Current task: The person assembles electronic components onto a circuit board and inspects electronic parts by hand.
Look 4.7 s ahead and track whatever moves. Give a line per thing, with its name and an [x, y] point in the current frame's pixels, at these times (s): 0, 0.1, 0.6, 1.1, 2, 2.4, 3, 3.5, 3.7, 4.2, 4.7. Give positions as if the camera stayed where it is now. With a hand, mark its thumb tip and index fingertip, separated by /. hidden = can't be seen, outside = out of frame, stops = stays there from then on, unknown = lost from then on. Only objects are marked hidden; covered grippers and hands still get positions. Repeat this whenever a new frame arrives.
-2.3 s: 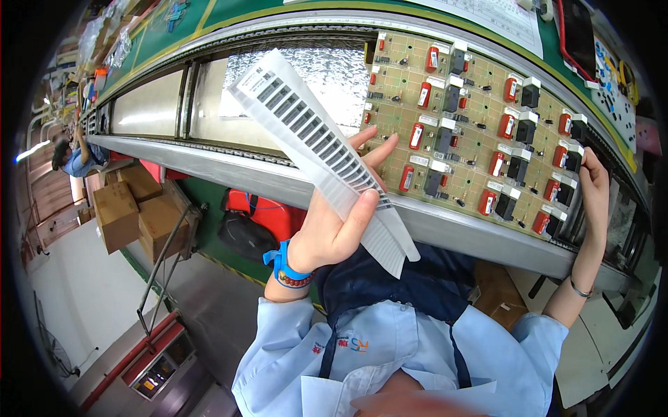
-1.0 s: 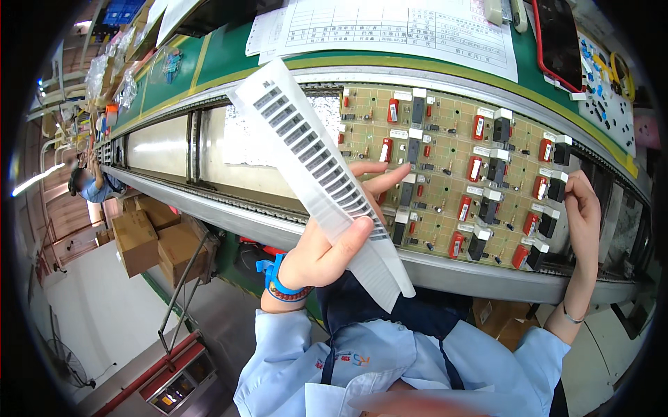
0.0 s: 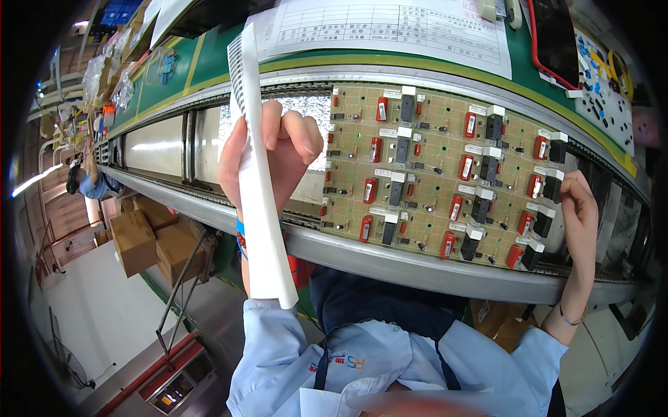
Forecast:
white barcode label sheet: [257, 167] [254, 172] [253, 181] [251, 183] [240, 175] [241, 172] [243, 172] [240, 170] [238, 170] [243, 165] [245, 163]
left hand: [231, 119]/[260, 149] [228, 118]/[257, 148] [223, 114]/[251, 142] [220, 111]/[248, 136] [218, 114]/[240, 138] [221, 114]/[242, 141] [219, 118]/[244, 146] [218, 119]/[243, 150] [216, 121]/[242, 151] [228, 116]/[249, 147] [238, 117]/[249, 140]

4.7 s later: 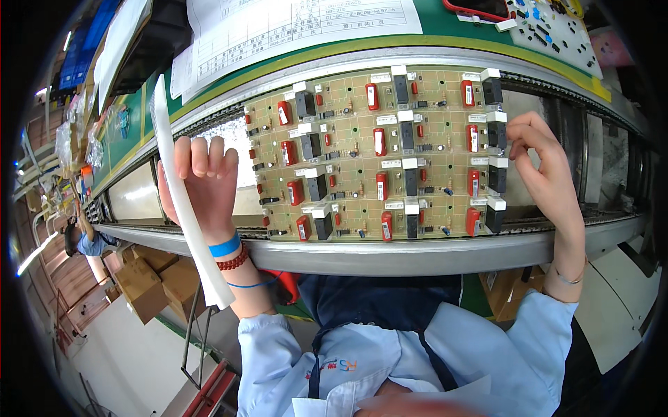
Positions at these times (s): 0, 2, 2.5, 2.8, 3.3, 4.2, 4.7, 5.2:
right hand: [520, 152]/[509, 140] [521, 152]/[510, 140] [521, 152]/[510, 139] [521, 151]/[510, 139] [521, 152]/[509, 139] [519, 151]/[508, 139] [514, 146]/[507, 140] [503, 149]/[504, 142]

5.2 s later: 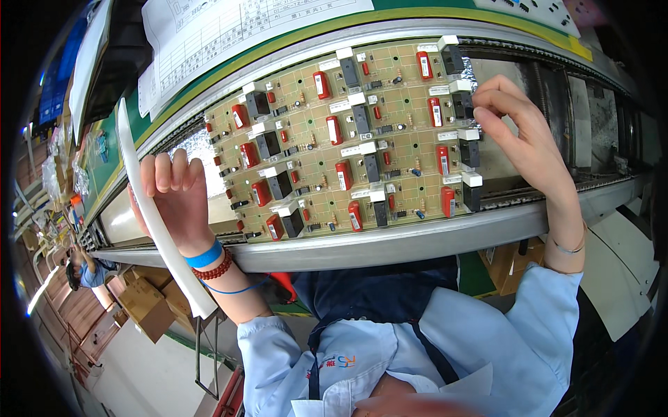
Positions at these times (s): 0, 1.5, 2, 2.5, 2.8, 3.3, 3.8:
circuit board panel with red and black components: [332, 145] [318, 150] [316, 149] [327, 148] [332, 147] stops
right hand: [476, 118]/[477, 111] [467, 210]/[453, 113] [464, 203]/[455, 112] [482, 156]/[471, 106] [507, 100]/[487, 96] [503, 108]/[487, 85] [505, 93]/[486, 54]

